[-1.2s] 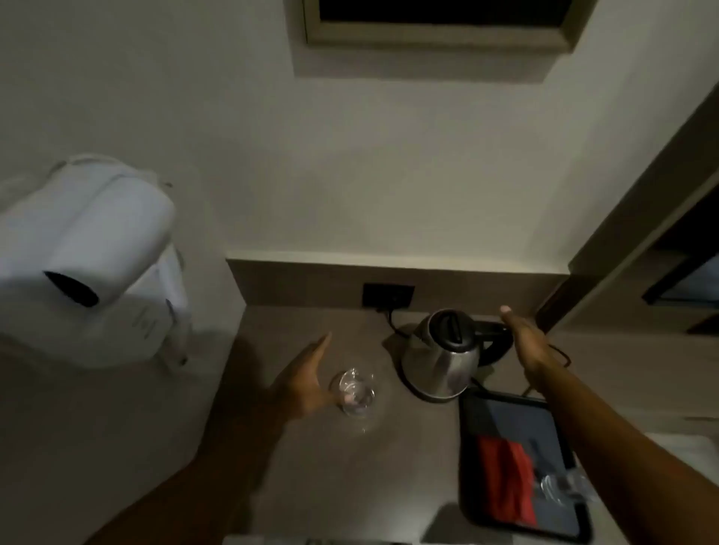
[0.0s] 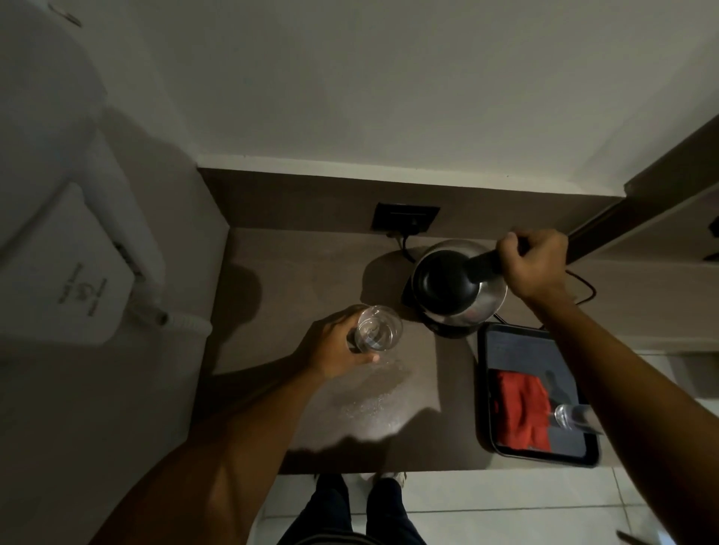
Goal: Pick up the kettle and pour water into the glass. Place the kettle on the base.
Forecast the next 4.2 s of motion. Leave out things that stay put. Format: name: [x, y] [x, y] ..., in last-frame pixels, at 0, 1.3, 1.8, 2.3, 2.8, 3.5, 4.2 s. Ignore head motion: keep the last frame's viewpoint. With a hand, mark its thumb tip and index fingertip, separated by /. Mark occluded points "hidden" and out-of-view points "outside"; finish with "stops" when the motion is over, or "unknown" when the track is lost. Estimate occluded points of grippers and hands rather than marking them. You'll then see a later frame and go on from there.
steel electric kettle with black lid and handle: [460, 282] [470, 283] [479, 279] [481, 278] [465, 292] [463, 287] [467, 282]
right hand: [501, 235]/[496, 259] [475, 220]/[501, 247] [480, 210]/[510, 236] [476, 206]/[510, 232] [472, 226]/[494, 254] [531, 248]/[522, 266] [533, 239]/[526, 258]

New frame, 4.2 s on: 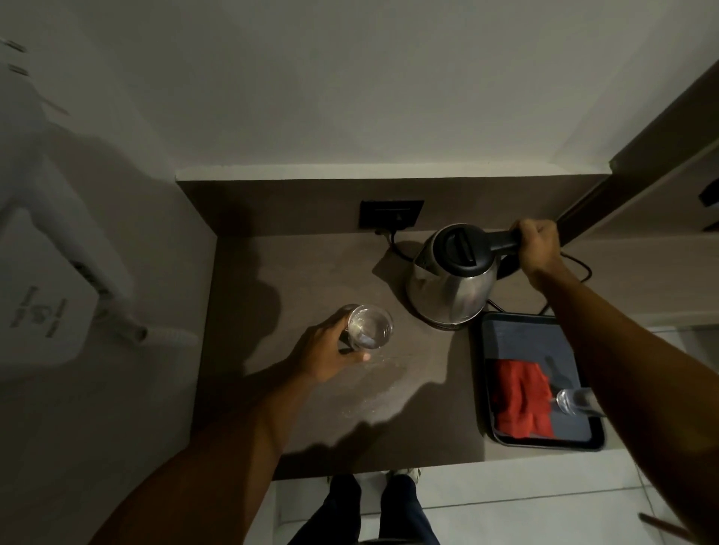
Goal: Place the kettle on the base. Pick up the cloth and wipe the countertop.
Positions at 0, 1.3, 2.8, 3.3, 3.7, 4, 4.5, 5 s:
red cloth: [522, 398] [512, 377] [415, 369] [401, 368] [330, 419] [407, 365] [321, 462] [353, 413]
left hand: [370, 357]/[360, 307] [364, 367]/[352, 309] [281, 373]/[275, 345] stops
right hand: [518, 224]/[512, 243] [498, 398]/[512, 366] [406, 379]/[431, 356] [405, 384]/[402, 359] [321, 453]/[320, 414] [410, 379]/[407, 357] [318, 486]/[303, 465] [342, 427]/[349, 399]

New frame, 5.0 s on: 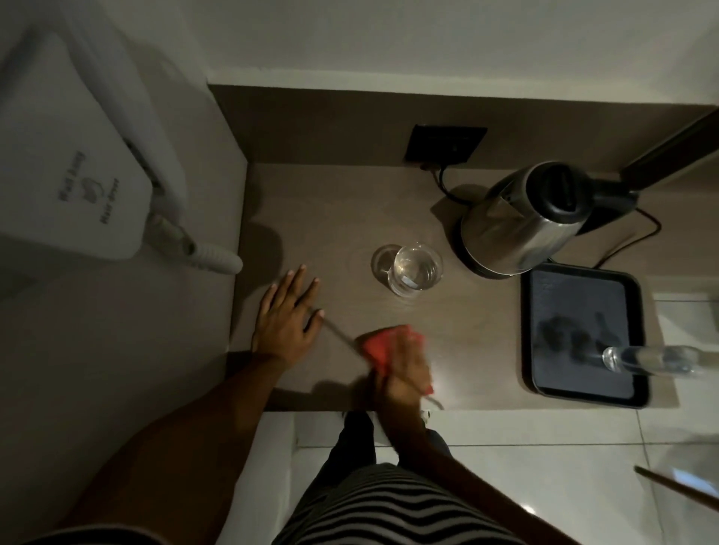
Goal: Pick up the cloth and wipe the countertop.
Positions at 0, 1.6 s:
red cloth: [393, 354] [323, 450]
right hand: [379, 367]/[386, 340] [324, 452]/[312, 436]

